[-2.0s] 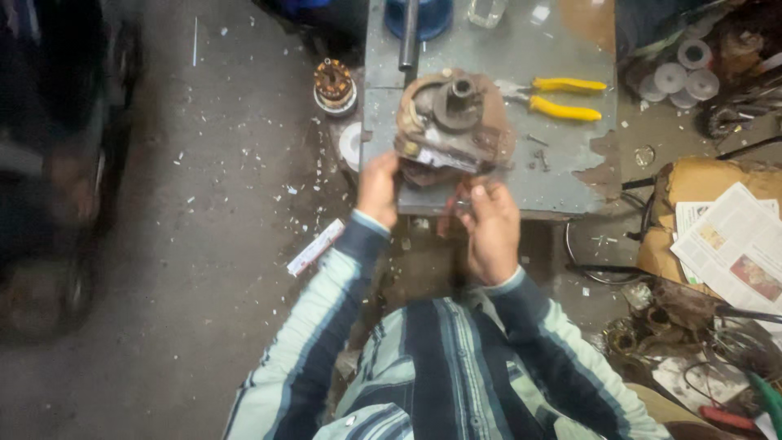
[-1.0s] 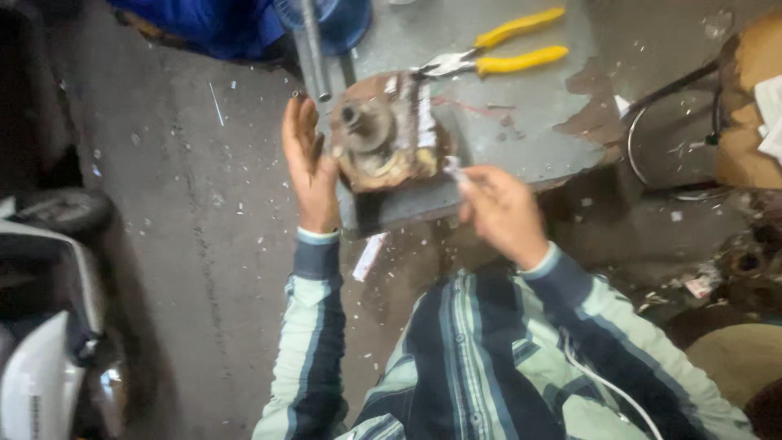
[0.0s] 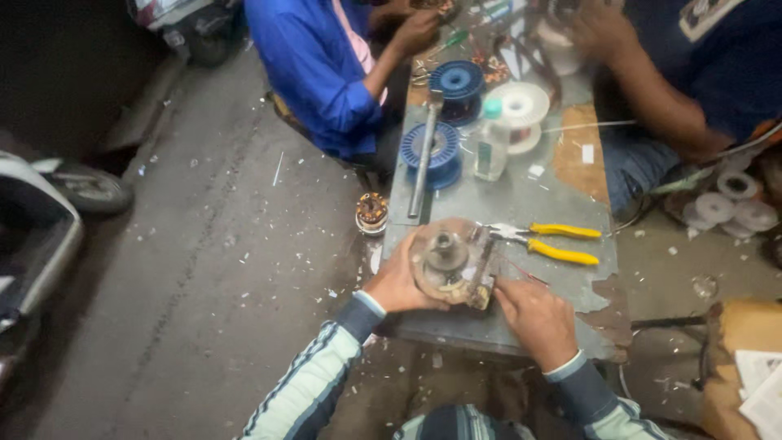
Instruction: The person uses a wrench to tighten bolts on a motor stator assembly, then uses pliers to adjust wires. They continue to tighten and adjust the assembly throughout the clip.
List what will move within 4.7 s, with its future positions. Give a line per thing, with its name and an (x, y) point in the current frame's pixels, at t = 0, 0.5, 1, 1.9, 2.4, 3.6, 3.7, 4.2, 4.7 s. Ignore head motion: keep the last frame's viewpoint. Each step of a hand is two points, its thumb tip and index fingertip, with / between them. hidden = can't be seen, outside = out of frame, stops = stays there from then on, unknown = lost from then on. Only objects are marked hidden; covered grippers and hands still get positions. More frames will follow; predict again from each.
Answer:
rusty motor stator assembly: (452, 263) (452, 260) (456, 254) (459, 254) (456, 242) (460, 249) (462, 249) (467, 259) (470, 254)
small silver wrench: (491, 282) hidden hidden hidden hidden (516, 222) (510, 242) (476, 345) (468, 331)
left hand: (447, 308)/(421, 225) (440, 311)/(412, 227) (444, 296)/(421, 224) (449, 294)/(424, 223) (451, 288)/(419, 219) (476, 295)/(407, 248) (474, 297)/(407, 247) (431, 291)/(412, 254) (451, 300)/(427, 265)
right hand: (498, 295)/(500, 282) (506, 287)/(515, 283) (512, 284)/(519, 275) (522, 289)/(525, 276) (522, 271)/(524, 259) (513, 225)/(524, 221) (547, 191)/(560, 180) (477, 346)/(470, 338) (468, 324)/(461, 320)

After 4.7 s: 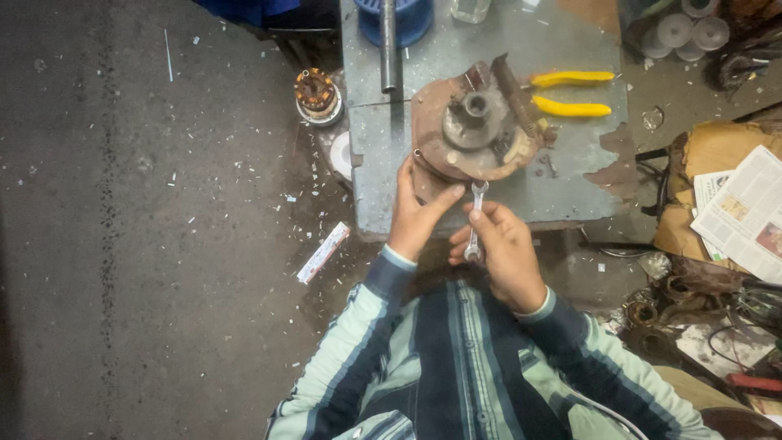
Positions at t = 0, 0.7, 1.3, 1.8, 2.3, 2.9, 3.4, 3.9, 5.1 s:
rusty motor stator assembly: (477, 132) (463, 135) (447, 117) (471, 133) (469, 135) (469, 131) (465, 140) (457, 143) (462, 138)
small silver wrench: (477, 220) (475, 215) (475, 223) (475, 229) (476, 220) (483, 199) (490, 218) (479, 195) (490, 189)
left hand: (457, 189)/(420, 151) (455, 209)/(438, 154) (433, 180)/(424, 116) (452, 200)/(437, 152) (446, 198)/(437, 156) (449, 200)/(436, 153) (448, 219)/(461, 219) (450, 203)/(468, 199) (456, 201)/(470, 200)
right hand: (478, 213)/(466, 209) (484, 196)/(466, 218) (532, 258)/(512, 253) (478, 216)/(461, 229) (473, 201)/(456, 214) (494, 204)/(481, 216) (491, 208)/(473, 219) (490, 199)/(483, 214) (509, 197)/(506, 211)

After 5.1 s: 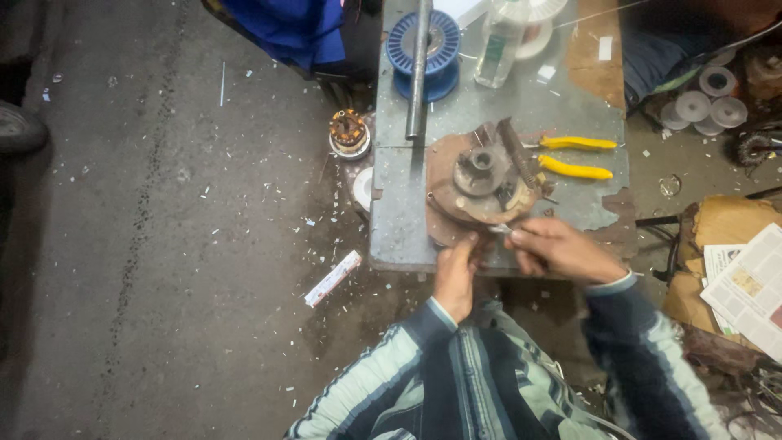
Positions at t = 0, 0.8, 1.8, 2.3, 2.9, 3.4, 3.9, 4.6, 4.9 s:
left hand: (471, 238)/(484, 239) (469, 236)/(485, 240) (470, 233)/(487, 238) (469, 235)/(484, 235) (470, 236)/(487, 235) (468, 235)/(484, 235) (468, 234)/(484, 234) (476, 254)/(482, 235) (465, 247)/(474, 236)
right hand: (521, 239)/(517, 252) (486, 228)/(501, 233) (500, 227)/(521, 224) (519, 219)/(529, 219) (517, 220)/(521, 220) (501, 222)/(522, 227) (512, 220)/(524, 226) (496, 230)/(503, 221) (543, 230)/(542, 206)

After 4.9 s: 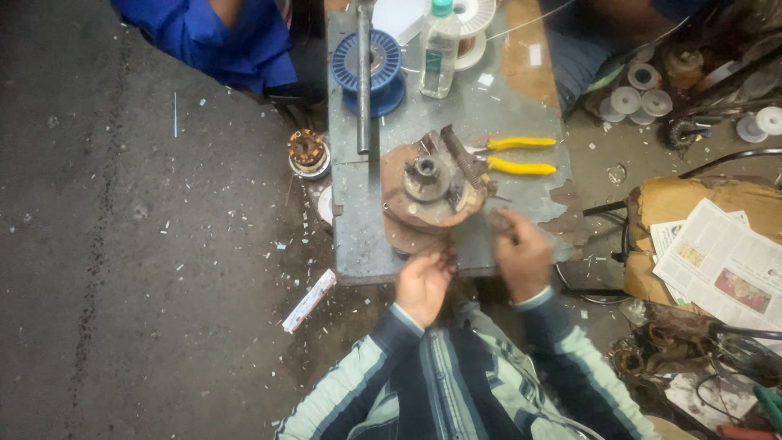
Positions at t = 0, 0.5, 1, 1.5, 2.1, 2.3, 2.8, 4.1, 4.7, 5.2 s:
rusty motor stator assembly: (434, 189) (434, 189) (434, 189) (433, 182) (416, 177) (416, 178) (412, 181) stops
small silver wrench: hidden hidden hidden hidden (449, 231) (439, 241) (424, 260) (426, 231) (424, 226) (427, 224)
left hand: (433, 253)/(441, 241) (448, 247)/(453, 246) (458, 264)/(461, 252) (397, 233)/(372, 204) (357, 177)/(333, 125) (406, 155)/(392, 91) (430, 168)/(416, 128) (418, 166)/(420, 131) stops
right hand: (503, 229)/(500, 207) (544, 219)/(544, 221) (541, 238)/(530, 226) (493, 197)/(482, 201) (457, 245)/(447, 237) (440, 230)/(432, 235) (427, 228)/(415, 233) (429, 240)/(421, 253) (419, 232)/(410, 247) (420, 229)/(407, 238)

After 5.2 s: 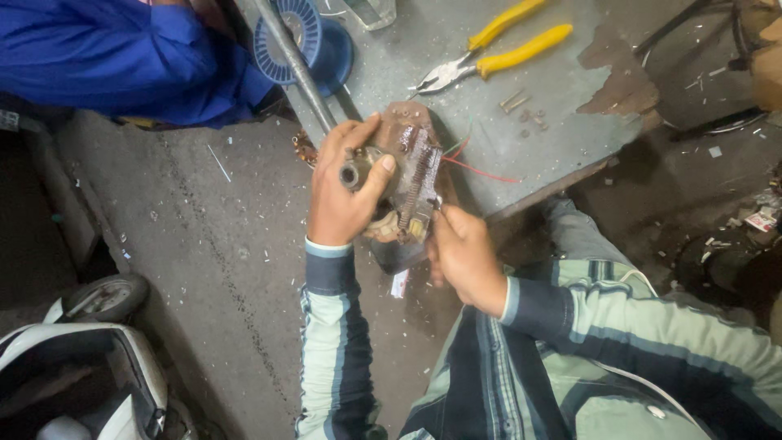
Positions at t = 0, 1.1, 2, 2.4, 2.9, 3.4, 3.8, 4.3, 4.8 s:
small silver wrench: (439, 205) (443, 205) (437, 206) (436, 205) (436, 203) (438, 201) (447, 183) (433, 198) (435, 197)
right hand: (434, 214)/(425, 231) (450, 208)/(450, 231) (439, 217)/(429, 236) (436, 216)/(436, 237) (444, 206)/(444, 227) (448, 202)/(448, 211) (457, 190)/(456, 205) (435, 209)/(425, 210) (436, 208)/(424, 207)

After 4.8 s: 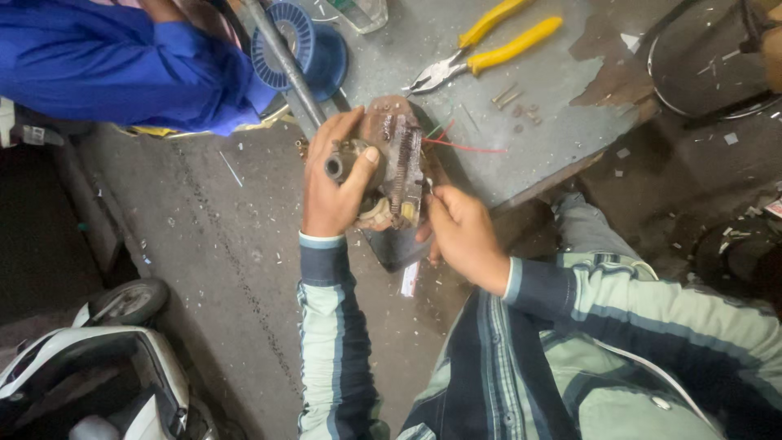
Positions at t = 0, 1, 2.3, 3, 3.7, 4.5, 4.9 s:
rusty motor stator assembly: (381, 166) (379, 165) (373, 162) (382, 161) (372, 163) (373, 155) (373, 152)
small silver wrench: (430, 189) (433, 157) (425, 188) (471, 135) (426, 188) (460, 129) (432, 171)
right hand: (431, 200)/(421, 200) (448, 148)/(448, 166) (428, 201)/(433, 215) (482, 146)/(473, 160) (431, 199)/(427, 203) (467, 143)/(461, 163) (443, 183)/(437, 194)

